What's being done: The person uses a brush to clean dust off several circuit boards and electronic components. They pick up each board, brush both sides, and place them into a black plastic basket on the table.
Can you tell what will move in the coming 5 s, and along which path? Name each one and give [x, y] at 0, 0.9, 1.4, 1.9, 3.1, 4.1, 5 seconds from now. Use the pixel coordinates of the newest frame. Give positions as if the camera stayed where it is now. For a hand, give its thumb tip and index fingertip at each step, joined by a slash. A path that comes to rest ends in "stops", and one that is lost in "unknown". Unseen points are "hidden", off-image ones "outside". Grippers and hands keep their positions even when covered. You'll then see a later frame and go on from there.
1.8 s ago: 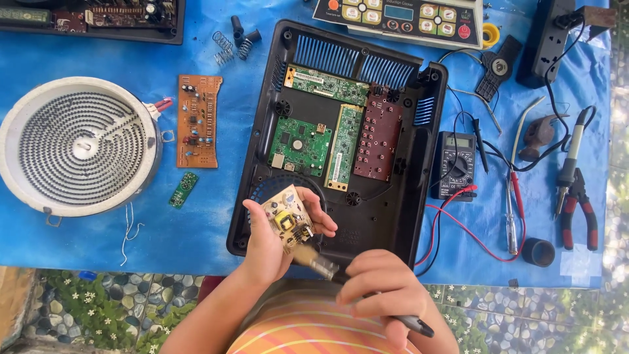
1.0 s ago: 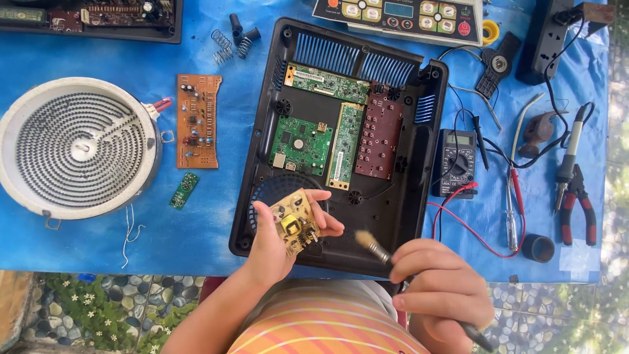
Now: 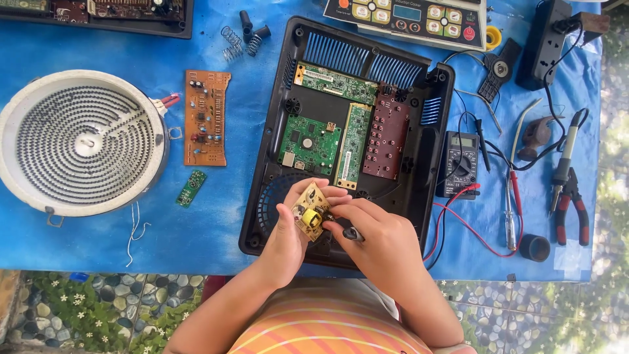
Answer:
black-handled paintbrush: [375, 234] [389, 118] [384, 118] [383, 118] [384, 120] [384, 118] [423, 158]
tan circuit board with yellow transformer: [312, 212] [327, 102] stops
left hand: [278, 207]/[326, 186] [281, 191]/[311, 166] [297, 190]/[321, 167] [305, 192]/[325, 169] [341, 200]/[330, 165] [337, 202]/[332, 165] [338, 198]/[332, 160]
right hand: [329, 224]/[333, 213] [351, 113]/[355, 104] [349, 112]/[351, 105] [347, 113]/[346, 103] [348, 111]/[343, 98] [351, 110]/[343, 97] [364, 154]/[369, 135]

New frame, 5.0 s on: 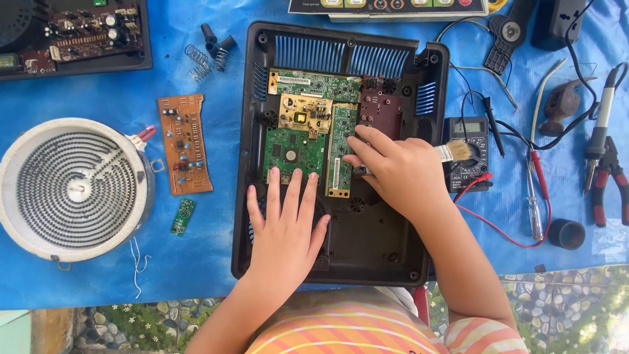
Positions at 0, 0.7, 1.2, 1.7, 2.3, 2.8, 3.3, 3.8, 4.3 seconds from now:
black-handled paintbrush: [415, 160] [418, 158] [420, 158] [419, 159] [414, 207] [378, 232] [375, 223] [383, 239] [408, 220]
small green circuit board: [183, 216] [183, 216] [184, 217] [193, 221] [303, 223] [311, 215] [315, 223] [318, 217] [325, 219]
left hand: [326, 216]/[314, 176] [308, 230]/[307, 209] [190, 220]/[172, 217] [189, 229]/[186, 227] [307, 237]/[323, 209] [283, 225]/[323, 197] [278, 235]/[329, 202] [300, 226]/[337, 205] [322, 228]/[343, 227]
right hand: [351, 163]/[353, 143] [368, 134]/[370, 138] [371, 141]/[371, 138] [373, 139]/[372, 138] [432, 224]/[396, 189] [433, 268]/[378, 249] [440, 262]/[388, 247] [457, 264]/[394, 253] [504, 216]/[428, 215]

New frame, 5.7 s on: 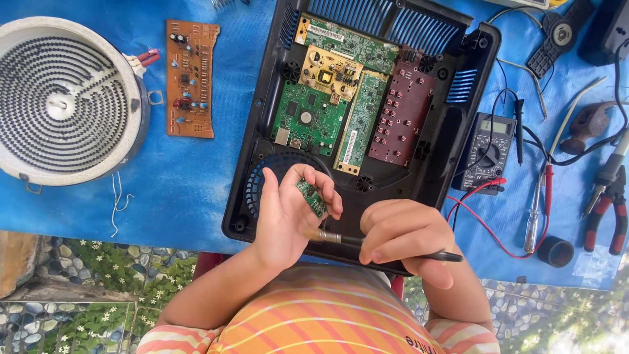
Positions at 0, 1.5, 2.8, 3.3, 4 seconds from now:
black-handled paintbrush: [379, 245] [391, 228] [375, 228] [396, 223] [359, 236]
small green circuit board: [312, 198] [329, 224] [309, 201] [314, 205] [315, 211]
left hand: [261, 168]/[309, 181] [315, 181]/[336, 176] [289, 170]/[288, 160] [283, 168]/[281, 161] [235, 171]/[273, 161]
right hand: [443, 287]/[372, 265] [457, 264]/[385, 238] [419, 271]/[357, 244] [402, 254]/[373, 235] [329, 219]/[322, 213]

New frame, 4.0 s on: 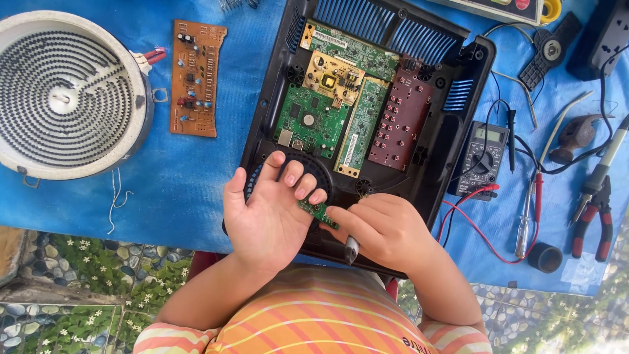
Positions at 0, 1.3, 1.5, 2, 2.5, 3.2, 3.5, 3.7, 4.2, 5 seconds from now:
black-handled paintbrush: [362, 236] [358, 225] [363, 227] [366, 220] [374, 228] [396, 242] [404, 234] [412, 239] [391, 232] [373, 226]
small green circuit board: [318, 211] [303, 191] [303, 193] [315, 203] [311, 199] [316, 201] stops
left hand: [241, 169]/[278, 162] [267, 169]/[300, 166] [269, 168]/[300, 166] [292, 173]/[305, 167] [288, 173]/[302, 169] [291, 175]/[307, 172] [284, 176]/[299, 175] [291, 174]/[305, 175] [289, 176]/[316, 180] [296, 177]/[324, 179]
right hand: [332, 219]/[326, 213] [372, 261]/[347, 248] [383, 264]/[351, 250] [386, 257]/[351, 242] [402, 270]/[368, 263] [427, 247]/[386, 265] [497, 273]/[409, 242] [501, 269]/[419, 254] [448, 270]/[384, 249] [397, 287]/[361, 259]

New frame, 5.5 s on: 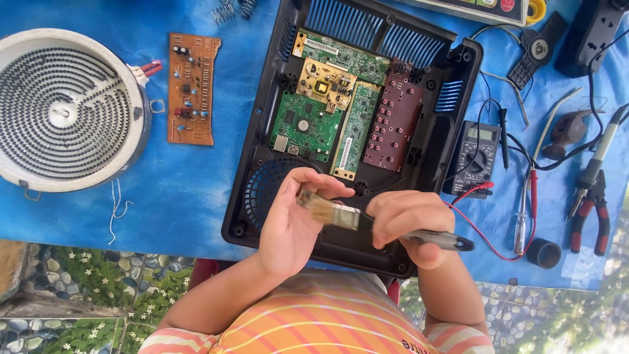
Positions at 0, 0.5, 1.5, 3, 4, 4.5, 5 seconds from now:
black-handled paintbrush: [385, 225] [411, 227] [419, 222] [397, 221] [407, 196] [412, 221] [418, 216]
small green circuit board: [313, 203] [319, 201] [326, 213] [314, 211] [317, 192] [329, 195] [335, 185]
left hand: [290, 181]/[317, 182] [306, 188]/[316, 174] [315, 193]/[332, 192] [310, 180]/[338, 176] [325, 188]/[336, 167] [335, 192]/[347, 163] [336, 193]/[359, 184]
right hand: [434, 262]/[374, 246] [471, 238]/[404, 242] [505, 230]/[428, 234] [439, 242]/[378, 238] [436, 204]/[422, 185] [434, 234]/[409, 219] [435, 233]/[409, 218]

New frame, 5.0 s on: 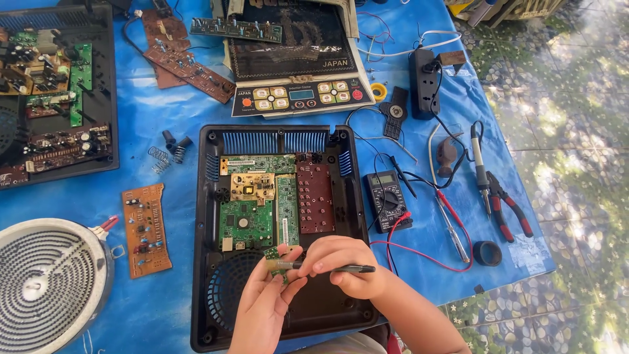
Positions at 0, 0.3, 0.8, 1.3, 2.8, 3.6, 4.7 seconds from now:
black-handled paintbrush: [319, 266] [323, 265] [319, 259] [317, 263] [320, 261] [327, 249] [329, 270]
small green circuit board: [277, 265] [280, 267] [279, 271] [280, 268] [283, 268] [285, 267] [291, 268]
left hand: [279, 272]/[296, 257] [282, 272]/[296, 249] [279, 272]/[287, 246] [282, 270]/[289, 247] [283, 270]/[298, 248] [282, 273]/[287, 247] [291, 275]/[302, 247]
right hand: [335, 274]/[314, 270] [341, 274]/[319, 270] [336, 272]/[314, 265] [335, 272]/[312, 264] [337, 268]/[316, 260] [338, 255]/[325, 244] [347, 274]/[328, 260]

